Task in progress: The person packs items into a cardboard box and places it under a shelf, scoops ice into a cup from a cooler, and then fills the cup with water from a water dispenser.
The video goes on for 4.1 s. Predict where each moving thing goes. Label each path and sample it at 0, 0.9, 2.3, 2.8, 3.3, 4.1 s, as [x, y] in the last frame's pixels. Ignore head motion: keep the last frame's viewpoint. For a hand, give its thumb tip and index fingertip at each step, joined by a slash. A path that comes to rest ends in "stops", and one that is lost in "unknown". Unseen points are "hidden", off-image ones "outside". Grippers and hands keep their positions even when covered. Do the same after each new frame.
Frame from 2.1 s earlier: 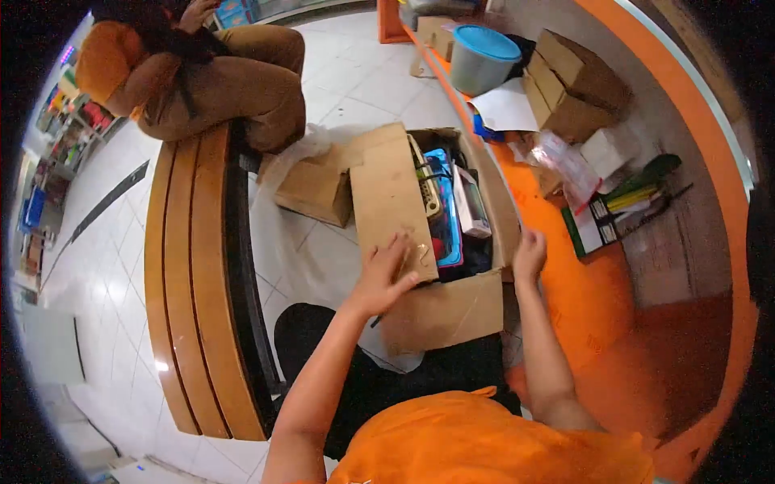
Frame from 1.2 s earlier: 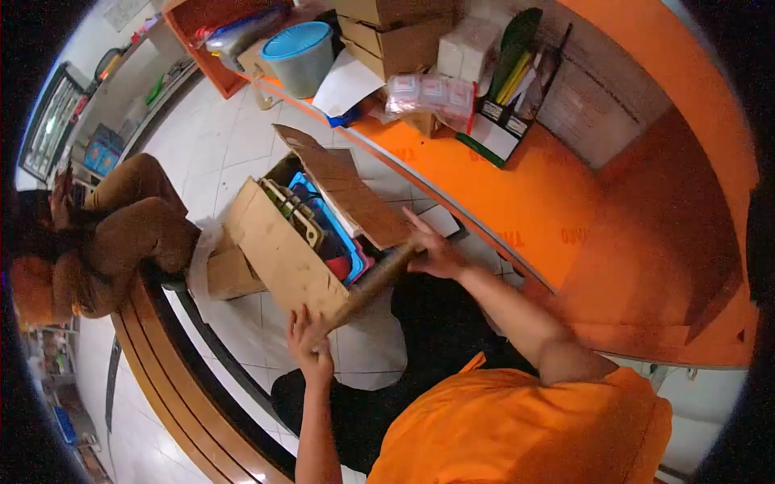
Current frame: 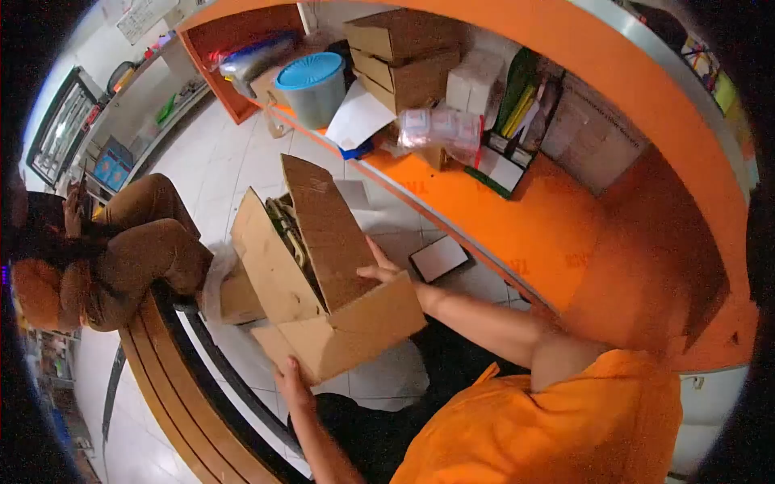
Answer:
large brown cardboard box: [321, 272] [492, 259] [578, 197] [587, 209] stops
small green and white box: [438, 259] [438, 259] [438, 259] [437, 252] [455, 198] hidden
clear plastic bag of pink packets: [440, 133] [440, 133] [440, 133] [440, 133] [440, 133] [426, 143]
left hand: [287, 356]/[282, 350] [377, 346]/[359, 308] [463, 251]/[467, 239] [338, 310]/[325, 297] [312, 344]/[291, 336] [330, 372]/[303, 356]
right hand: [359, 270]/[366, 236] [545, 368]/[589, 300] [582, 223]/[615, 191] [423, 270]/[409, 257] [433, 223]/[427, 182] [408, 108]/[410, 104]

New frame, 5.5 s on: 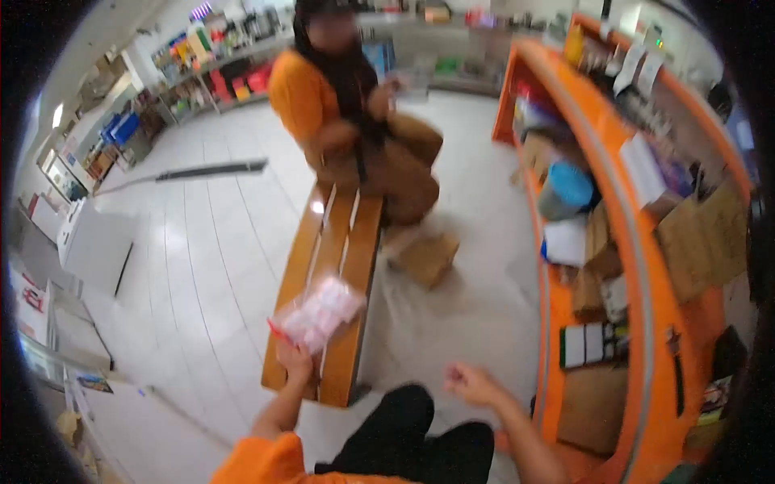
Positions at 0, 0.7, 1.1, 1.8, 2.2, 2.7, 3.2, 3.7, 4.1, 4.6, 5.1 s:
left hand: [303, 339]/[283, 330] outside [125, 449]/[131, 447] unknown
right hand: [445, 386]/[448, 371] [385, 481]/[392, 466] [223, 470]/[232, 456] [124, 294]/[133, 292] [90, 239]/[95, 237] [149, 205]/[154, 206] [123, 175]/[127, 174] [118, 164]/[121, 165] [118, 165]/[120, 166] [95, 166]/[96, 167] [109, 167]/[109, 165]

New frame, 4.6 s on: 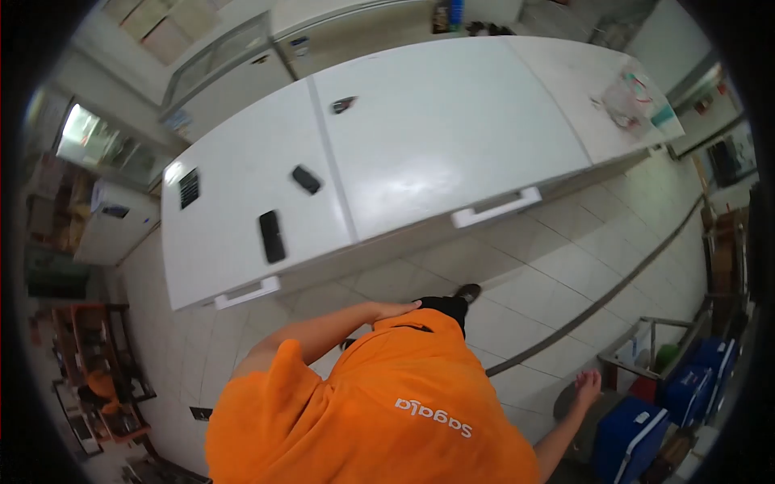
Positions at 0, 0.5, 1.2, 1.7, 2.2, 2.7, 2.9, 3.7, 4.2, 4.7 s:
teal plastic cup: [661, 116] [661, 116] [654, 106] [699, 167] [701, 351] [648, 427] [631, 455] [638, 464] [679, 392] [705, 333]
left hand: [421, 305]/[419, 321] [638, 222]/[633, 212] [654, 106]/[655, 91] [701, 174]/[702, 167] [707, 351]/[716, 349] [655, 428]/[655, 438] [639, 455]/[638, 463] [643, 469]/[644, 469] [685, 397]/[688, 395] [709, 342]/[714, 333]
right hand: [587, 373]/[586, 369] [553, 388]/[547, 394] [691, 319]/[688, 321] [593, 335]/[585, 331] [634, 362]/[625, 367] [587, 419]/[579, 423] [595, 448]/[587, 449] outside [703, 394]/[707, 398] [710, 390]/[715, 392]

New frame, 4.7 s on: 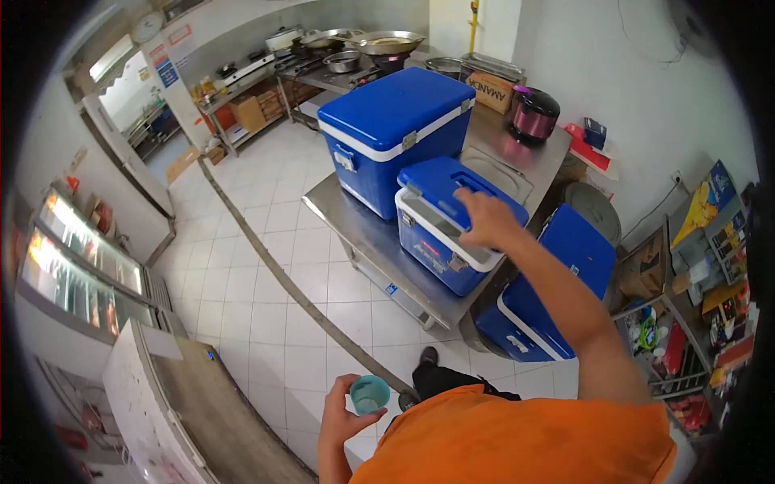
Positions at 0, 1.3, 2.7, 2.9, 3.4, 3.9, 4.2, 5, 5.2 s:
teal plastic cup: [369, 396] [390, 207] [389, 194] [384, 193] [386, 193] [345, 204] [277, 222] [244, 175] [228, 186]
small blue cooler's lid: [460, 196] [495, 147] [495, 147] [495, 147] [495, 147] [495, 145] [488, 161] [504, 204] [504, 204]
metal ice scoop: hidden hidden [431, 240] [428, 234] [448, 205] [440, 227] [440, 227] hidden hidden
left hand: [386, 409]/[360, 380] [379, 218]/[405, 203] [388, 207]/[399, 183] [384, 207]/[390, 188] [387, 209]/[396, 185] [348, 218]/[357, 193] [281, 235]/[286, 214] [248, 178]/[248, 168] [231, 188]/[229, 183]
right hand: [464, 231]/[459, 193] [450, 239]/[454, 246] [440, 231]/[445, 237] [436, 224]/[440, 234] [455, 192]/[464, 193] [479, 132]/[488, 102] [457, 150]/[465, 132] [286, 143]/[289, 140] [286, 185]/[293, 189]

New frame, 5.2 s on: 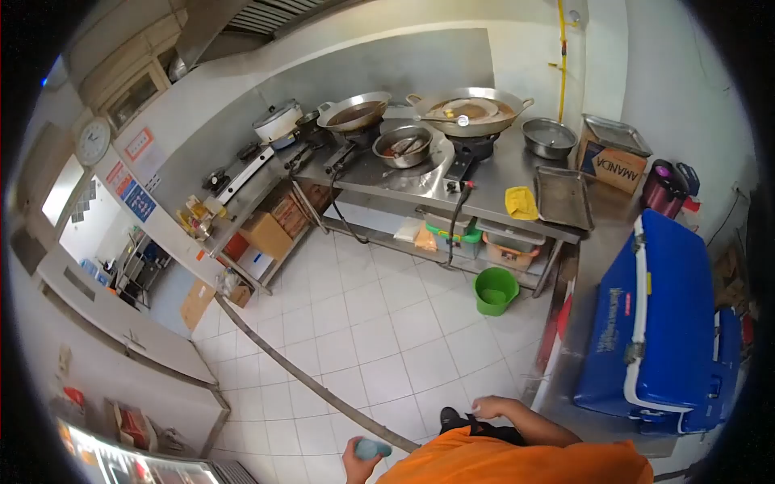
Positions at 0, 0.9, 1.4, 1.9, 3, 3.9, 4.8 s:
teal plastic cup: [371, 449] [289, 286] [311, 272] [323, 242] hidden [176, 300] [143, 262]
left hand: [380, 453]/[366, 442] [294, 292]/[283, 279] [319, 271]/[311, 268] [328, 242]/[322, 238] [283, 323]/[277, 321] [180, 298]/[171, 303] [140, 263]/[140, 262]
right hand: [474, 419]/[479, 414] [422, 113]/[424, 131] [431, 112]/[432, 116] [421, 117]/[424, 117] [446, 201]/[457, 209] [193, 272]/[196, 272] [145, 267]/[146, 261]

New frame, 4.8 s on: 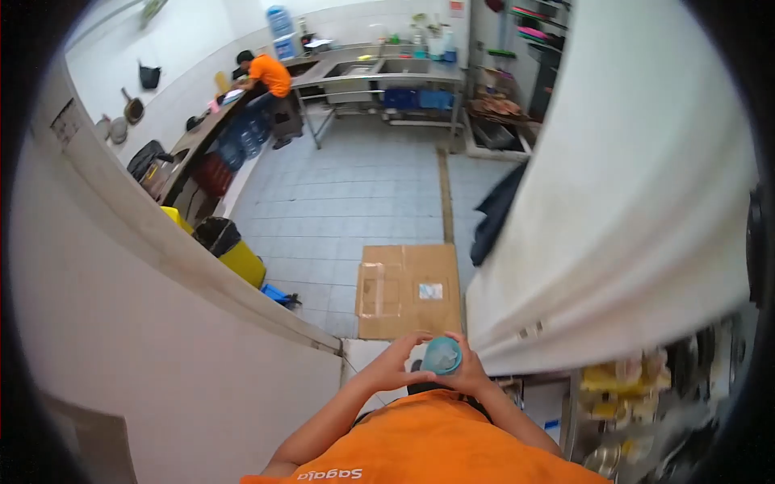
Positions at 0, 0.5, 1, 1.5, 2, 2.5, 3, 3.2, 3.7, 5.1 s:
teal plastic cup: [442, 357] [368, 172] [350, 121] [287, 93] [272, 86] [277, 76] [282, 61] [285, 53] stops
left hand: [433, 377]/[431, 339] [326, 280]/[321, 282] [299, 151]/[297, 152] [235, 188]/[237, 192] [252, 141]/[251, 144] [242, 119]/[241, 119] [253, 72]/[253, 72] [254, 63]/[255, 63] [261, 59]/[261, 60] [282, 47]/[279, 48]
right hand: [431, 376]/[448, 333] [361, 180]/[374, 163] [344, 123]/[354, 116] [285, 97]/[287, 92] [269, 89]/[273, 85] [273, 78]/[278, 75] [279, 63]/[283, 58] [282, 55]/[287, 50] stops

